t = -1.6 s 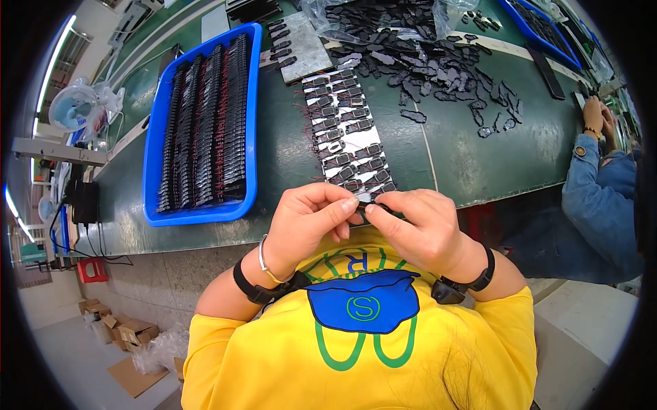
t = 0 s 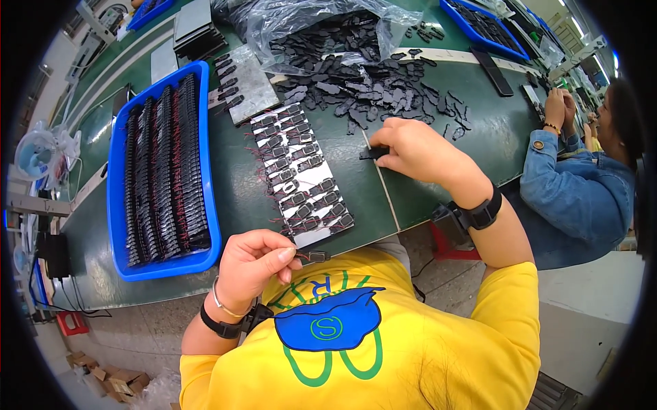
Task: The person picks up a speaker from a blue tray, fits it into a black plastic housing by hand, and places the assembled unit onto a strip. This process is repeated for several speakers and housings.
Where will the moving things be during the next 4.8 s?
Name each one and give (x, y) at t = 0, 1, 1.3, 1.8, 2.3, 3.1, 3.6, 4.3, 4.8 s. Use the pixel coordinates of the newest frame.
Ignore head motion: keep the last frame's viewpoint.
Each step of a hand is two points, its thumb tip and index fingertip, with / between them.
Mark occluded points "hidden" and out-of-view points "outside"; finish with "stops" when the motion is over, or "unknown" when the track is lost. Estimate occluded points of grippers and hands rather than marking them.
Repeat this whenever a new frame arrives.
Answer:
small black speaker with red wires: hidden (315, 243) (321, 247) (319, 246) (319, 249) (313, 257) (314, 261) (312, 259) (305, 272)
flat black plastic housing cover: (373, 154) (322, 252) (319, 253) (315, 251) (314, 254) (311, 262) (311, 266) (308, 263) (297, 278)
right hand: (383, 158)/(376, 143) (339, 254)/(330, 238) (338, 256)/(332, 240) (336, 254)/(327, 239) (334, 255)/(325, 240) (324, 268)/(316, 245) (327, 267)/(327, 255) (323, 268)/(317, 252) (312, 277)/(309, 267)

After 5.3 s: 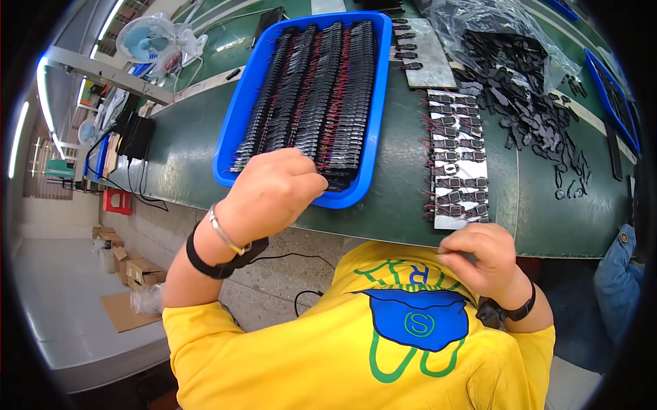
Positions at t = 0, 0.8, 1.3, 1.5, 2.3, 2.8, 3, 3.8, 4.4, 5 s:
small black speaker with red wires: (331, 184) (326, 176) (306, 177) (310, 174) (327, 180) (336, 182) stops
flat black plastic housing cover: (333, 187) (328, 177) (308, 179) (311, 176) (328, 181) (337, 184) stops
small black speaker with red wires: (478, 219) (478, 219) (478, 219) (478, 219) (478, 219) (478, 219) (478, 219) (478, 219) (476, 228) (463, 235)
left hand: (317, 189)/(318, 184) (309, 174)/(310, 173) (288, 183)/(286, 173) (296, 176)/(291, 168) (321, 185)/(322, 185) (330, 183)/(327, 180) (320, 185)/(316, 178) (329, 265)/(326, 253) (427, 255)/(430, 251) (447, 238)/(451, 222)
right hand: (442, 257)/(449, 248) (453, 236)/(451, 231) (373, 179)/(343, 191) (377, 182)/(361, 191) (379, 184)/(367, 177) (440, 185)/(411, 168) (453, 199)/(427, 182) (520, 228)/(521, 214) (480, 234)/(487, 223) (465, 242)/(474, 231)

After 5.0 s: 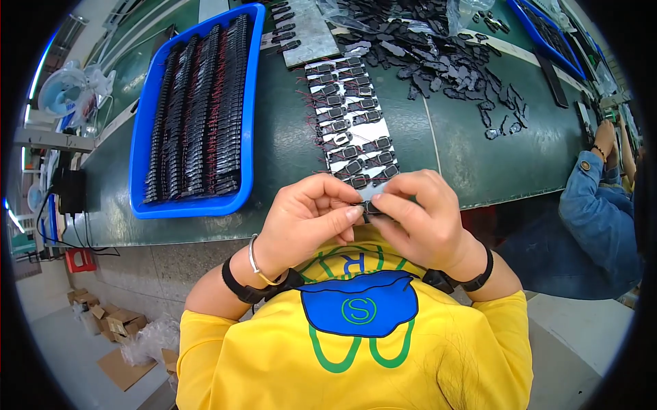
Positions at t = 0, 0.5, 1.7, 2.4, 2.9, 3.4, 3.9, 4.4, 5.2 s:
small black speaker with red wires: (369, 208) (373, 217) (367, 210) (363, 204) (346, 211) (348, 209) (347, 211) (363, 200) (355, 198)
flat black plastic housing cover: (493, 133) (493, 133) (493, 133) (493, 133) (489, 134) (474, 154) (471, 151) (439, 188) (423, 158)
left hand: (355, 215)/(358, 196) (356, 220)/(358, 206) (355, 205)/(360, 206) (336, 195)/(341, 195) (319, 204)/(324, 201) (321, 201)/(327, 198) (320, 202)/(327, 201) (334, 193)/(342, 194) (325, 193)/(334, 194)
right hand: (379, 213)/(382, 200) (375, 229)/(377, 208) (387, 228)/(379, 212) (439, 194)/(450, 179) (484, 135)/(495, 129) (483, 163)/(482, 150) (480, 159)/(480, 146) (447, 191)/(447, 172) (418, 183)/(421, 158)

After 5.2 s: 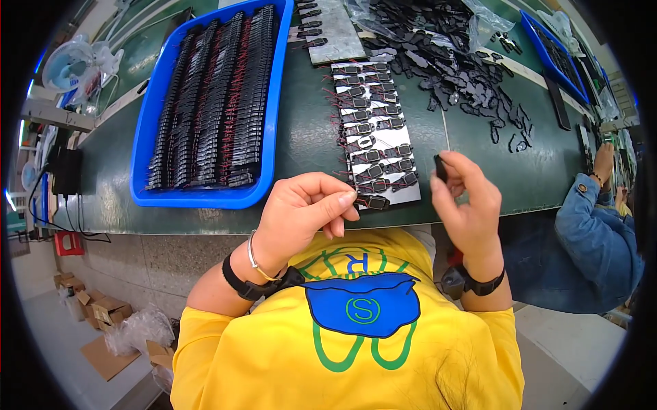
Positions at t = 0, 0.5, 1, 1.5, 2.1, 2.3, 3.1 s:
small black speaker with red wires: (375, 202) (385, 205) (386, 205) (389, 202) (388, 208) (397, 217) (385, 215)
flat black plastic housing cover: (440, 169) (457, 164) stops
left hand: (347, 195)/(353, 196) (359, 197)/(364, 200) (372, 212)/(374, 204) (376, 212)/(377, 203) (372, 204)/(376, 203) (372, 208)/(376, 205) (355, 207)/(361, 203)
right hand: (433, 192)/(438, 169) (405, 211)/(404, 185) (401, 211)/(391, 200) (410, 216)/(398, 204) (411, 219)/(399, 208) (409, 217)/(396, 203) (462, 163)/(468, 155)

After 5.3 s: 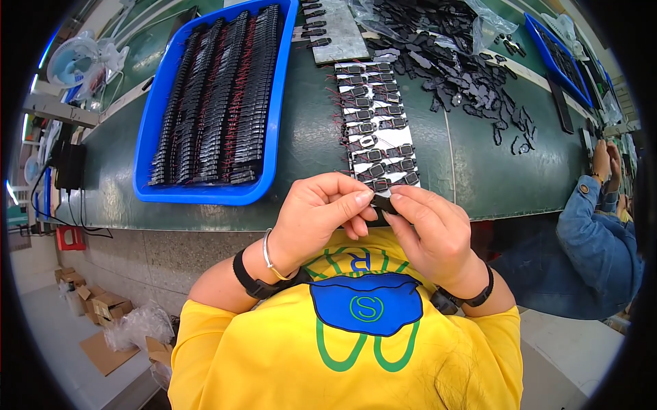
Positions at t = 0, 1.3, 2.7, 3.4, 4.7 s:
small black speaker with red wires: (380, 202) (383, 204) (377, 214) (375, 222) (376, 232)
flat black plastic housing cover: (386, 205) (386, 206) (379, 217) (378, 224) (378, 233)
left hand: (362, 193)/(370, 194) (365, 200)/(371, 196) (357, 221)/(358, 209) (363, 230)/(362, 217) (363, 239)/(367, 227)

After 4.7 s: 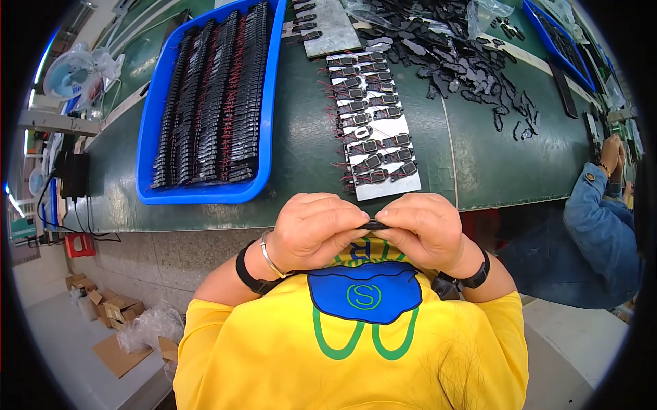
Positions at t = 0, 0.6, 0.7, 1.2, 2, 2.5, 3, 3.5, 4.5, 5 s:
small black speaker with red wires: (374, 224) (369, 219) (370, 220) (373, 218) (250, 195) (252, 170) (241, 176) stops
flat black plastic housing cover: (376, 225) (371, 221) (373, 222) (375, 220) (252, 196) (252, 172) (242, 178) stops
small black speaker with red wires: (399, 155) (399, 155) (399, 155) (399, 155) (399, 155) (399, 155) (399, 155) (402, 184) (393, 205) (391, 206)
left hand: (363, 231)/(365, 219) (356, 230)/(356, 212) (357, 232)/(357, 212) (363, 234)/(360, 215) (242, 199)/(239, 189) (242, 173)/(240, 164) (268, 215)/(262, 205) (365, 244)/(366, 237) (371, 209)/(379, 194) (374, 214)/(384, 204)

